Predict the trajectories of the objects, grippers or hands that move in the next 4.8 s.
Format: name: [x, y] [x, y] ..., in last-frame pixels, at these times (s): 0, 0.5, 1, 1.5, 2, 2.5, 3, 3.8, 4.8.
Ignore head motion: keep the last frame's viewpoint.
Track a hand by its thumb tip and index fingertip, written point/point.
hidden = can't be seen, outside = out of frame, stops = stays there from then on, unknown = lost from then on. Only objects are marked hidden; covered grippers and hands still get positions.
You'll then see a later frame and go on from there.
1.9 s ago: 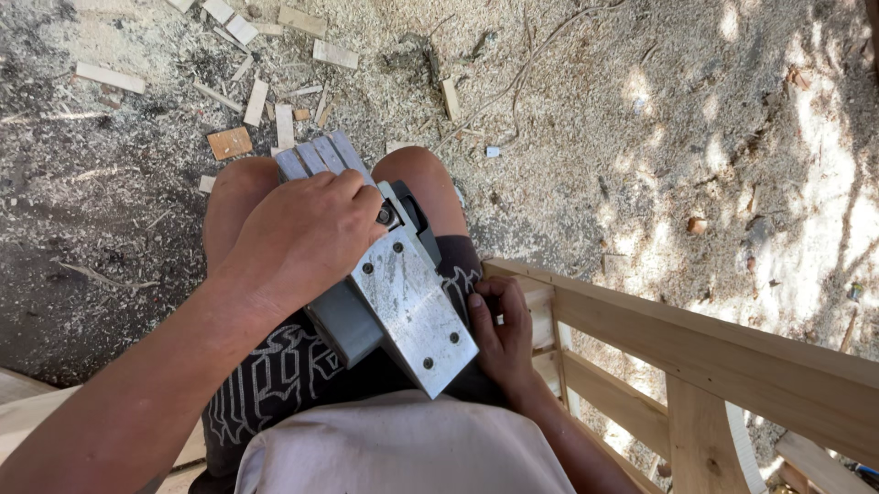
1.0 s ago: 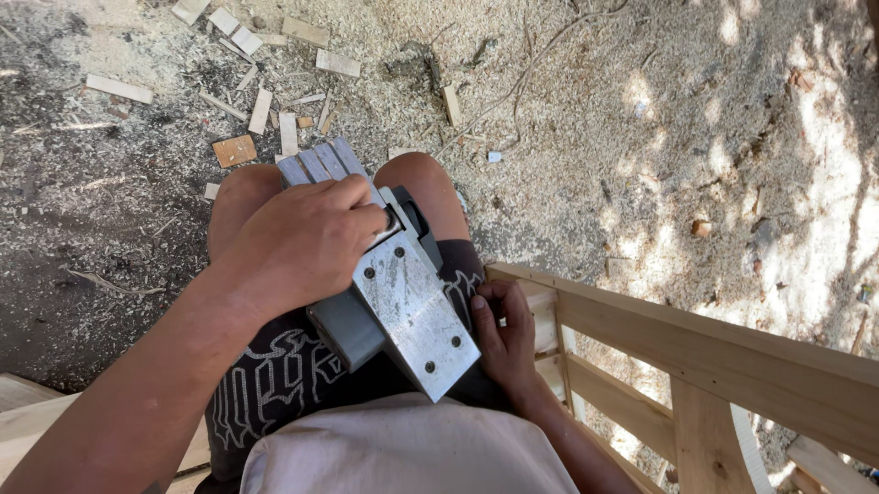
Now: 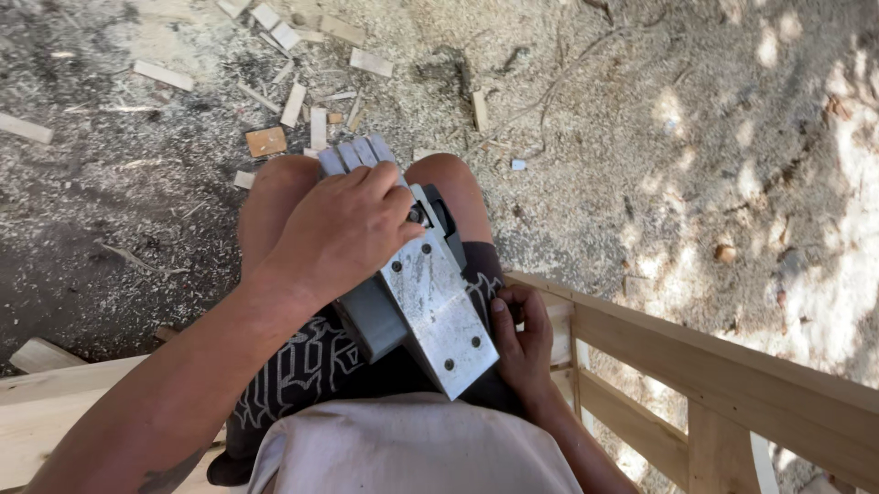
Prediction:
left hand: [415, 237]/[393, 215] [406, 241]/[392, 229] [404, 239]/[388, 225] [412, 238]/[390, 221] [385, 248]/[376, 240] [383, 246]/[370, 242] [381, 253]/[369, 252] [379, 253]/[366, 249] [372, 251]/[362, 247]
right hand: [497, 302]/[499, 300] [495, 305]/[497, 304] [495, 304]/[497, 305] [479, 255]/[478, 240] [407, 231]/[404, 220] [401, 237]/[403, 223] [398, 245]/[405, 233] [403, 246]/[389, 231] [396, 243]/[384, 229]

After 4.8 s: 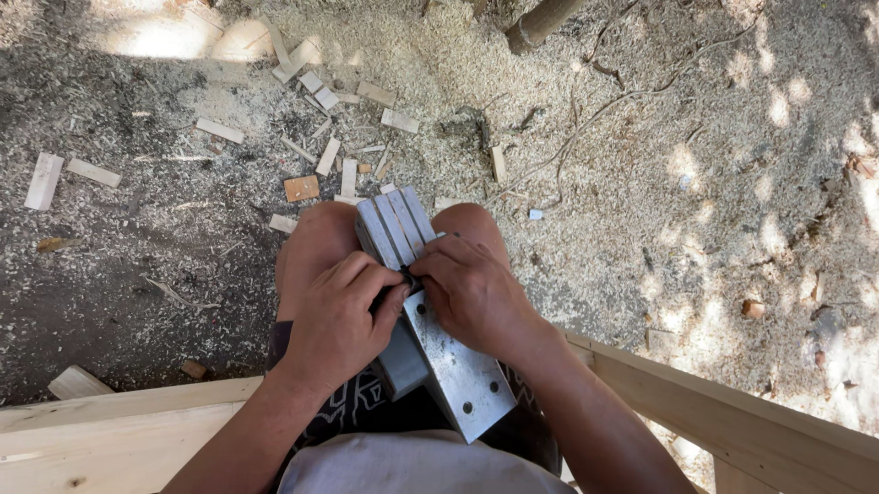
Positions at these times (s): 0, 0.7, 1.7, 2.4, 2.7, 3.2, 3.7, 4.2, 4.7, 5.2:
grey electric hand planer with metal sole: [431, 312] [430, 313] [429, 316] [429, 312] [439, 312] [442, 312] [440, 308] [445, 311] stops
left hand: [406, 291]/[397, 286] [397, 292]/[390, 281] [399, 297]/[392, 282] [397, 296]/[386, 280] [410, 298]/[396, 280] [412, 296]/[401, 282] [411, 292]/[402, 280] [409, 296]/[405, 293] [408, 320]/[407, 294] [421, 305]/[416, 283]
right hand: [427, 283]/[417, 271] [427, 292]/[411, 281] [432, 300]/[418, 296] [437, 284]/[425, 281] [437, 285]/[444, 261] [448, 287]/[436, 280] [452, 296]/[434, 290] [484, 261]/[480, 253] [462, 264]/[470, 260] [469, 264]/[472, 255]

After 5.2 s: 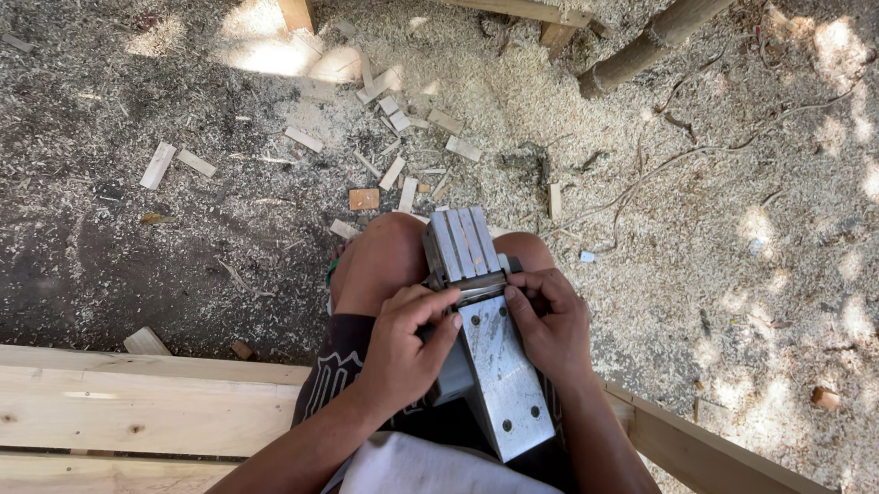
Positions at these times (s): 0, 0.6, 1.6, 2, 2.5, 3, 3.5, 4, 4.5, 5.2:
grey electric hand planer with metal sole: [483, 325] [481, 328] [478, 326] [477, 328] [470, 333] [465, 337] [467, 325] stops
left hand: [458, 319]/[456, 298] [453, 298]/[446, 298] [456, 292]/[445, 296] [456, 290]/[447, 296] [445, 297]/[434, 303] [444, 309]/[437, 314] [447, 282]/[420, 292] [442, 282]/[416, 296] [448, 280]/[421, 290] [451, 283]/[436, 289]
right hand: [509, 289]/[513, 281] [507, 294]/[507, 274] [495, 282]/[497, 279] [496, 286]/[498, 282] [491, 291]/[493, 287] [525, 283]/[522, 274] [492, 296]/[501, 295] [490, 297]/[497, 295] [504, 292]/[491, 287] [492, 298]/[505, 294]

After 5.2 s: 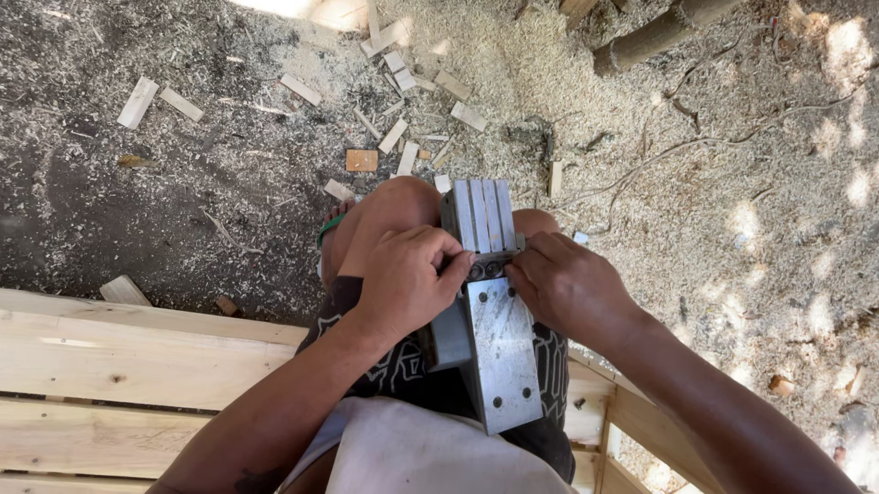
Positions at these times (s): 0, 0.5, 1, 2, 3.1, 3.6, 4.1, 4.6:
grey electric hand planer with metal sole: [488, 301] [487, 304] [490, 307] [497, 301] [504, 301] [516, 322] [501, 308] [488, 294]
small metal planer blade plate with holes: [492, 266] [491, 270] [500, 252] [578, 436] [558, 429] stops
left hand: [471, 256]/[455, 261] [472, 264]/[454, 269] [482, 277]/[466, 262] [478, 283]/[467, 272] [467, 290]/[486, 281] [490, 329]/[492, 293] [490, 323]/[487, 272] [474, 307]/[476, 259]
right hand: [511, 275]/[524, 272] [517, 269]/[509, 246] [533, 250]/[534, 242] [601, 444]/[585, 447] [609, 398]/[610, 392] [619, 390]/[623, 383] [517, 259]/[530, 267] [511, 266]/[523, 268]

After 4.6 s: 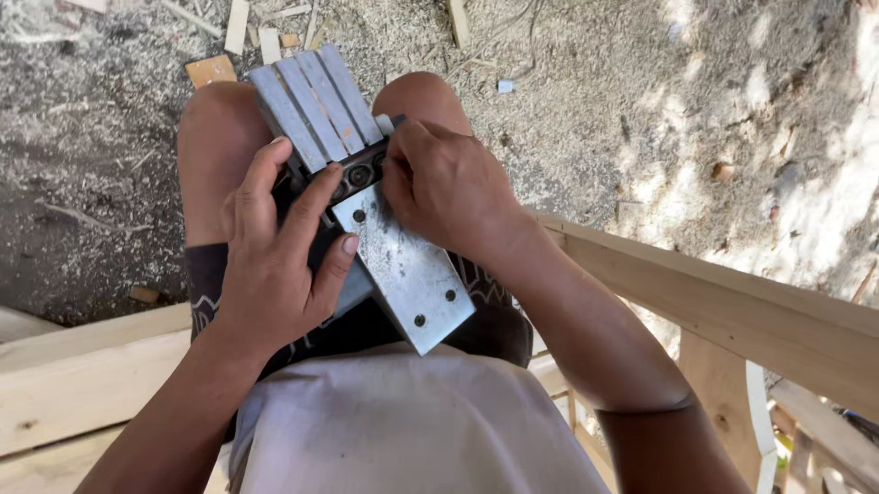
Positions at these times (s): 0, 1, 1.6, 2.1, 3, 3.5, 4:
grey electric hand planer with metal sole: [371, 211] [352, 230] [374, 211] [477, 308] [595, 420] [554, 490] [535, 481]
left hand: [354, 236]/[333, 170] [324, 262]/[265, 181] [343, 230]/[309, 147] unknown
right hand: [392, 161]/[408, 159] [373, 176]/[396, 176] [378, 319]/[442, 181] unknown

